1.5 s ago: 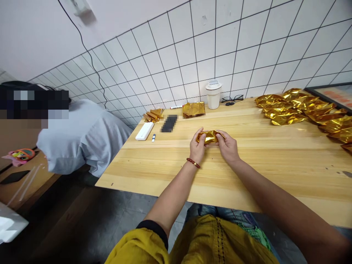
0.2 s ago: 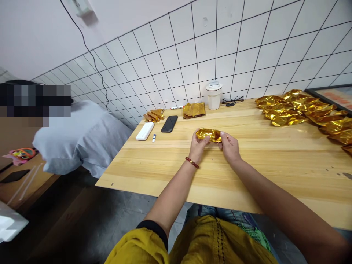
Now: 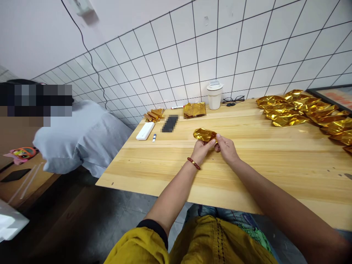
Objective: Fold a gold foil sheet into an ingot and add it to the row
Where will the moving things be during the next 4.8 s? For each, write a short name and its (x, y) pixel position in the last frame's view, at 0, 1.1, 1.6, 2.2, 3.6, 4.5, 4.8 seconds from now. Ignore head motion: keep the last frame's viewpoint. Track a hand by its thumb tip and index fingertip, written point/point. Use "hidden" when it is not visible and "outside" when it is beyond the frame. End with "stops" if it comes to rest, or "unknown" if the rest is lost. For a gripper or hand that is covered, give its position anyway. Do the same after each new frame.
left hand: (216, 139)/(214, 135) (200, 134)/(199, 135) (207, 134)/(207, 132) stops
right hand: (217, 134)/(214, 146) (216, 134)/(215, 130) (220, 131)/(217, 133) (220, 132)/(215, 133) (217, 134)/(218, 129) (215, 136)/(214, 133) (219, 134)/(216, 131)

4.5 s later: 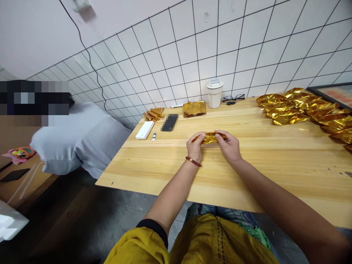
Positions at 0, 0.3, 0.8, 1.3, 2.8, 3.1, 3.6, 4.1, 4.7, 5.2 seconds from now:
gold foil ingot: (210, 138) (212, 136) (213, 136) (212, 136) (204, 136) (201, 135) (207, 136) (215, 134) (217, 134) (238, 124)
left hand: (206, 134)/(204, 133) (206, 132)/(206, 132) (206, 133)/(207, 131) (206, 132)/(206, 130) (200, 132)/(207, 129) (198, 134)/(199, 128) (202, 130)/(199, 127) (207, 133)/(208, 132) (207, 132)/(211, 132) (207, 132)/(205, 130)
right hand: (216, 135)/(214, 132) (219, 132)/(216, 130) (220, 133)/(217, 130) (219, 133)/(216, 129) (216, 134)/(218, 129) (206, 143)/(209, 138) (218, 136)/(215, 134) (223, 131)/(220, 129) (226, 130)/(224, 127) (254, 124)/(251, 124)

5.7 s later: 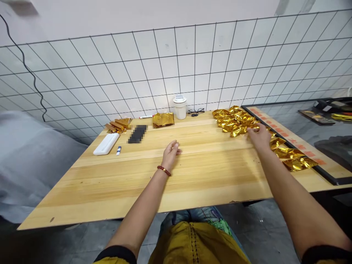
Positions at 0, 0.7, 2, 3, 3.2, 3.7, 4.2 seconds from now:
gold foil ingot: (216, 133) (240, 133) stops
gold foil sheet with beige backing: (163, 119) (163, 119) (163, 119) (167, 122) (168, 123) (172, 134) (173, 140)
left hand: (178, 143)/(177, 141) (182, 145)/(180, 144) (167, 127)/(168, 124) unknown

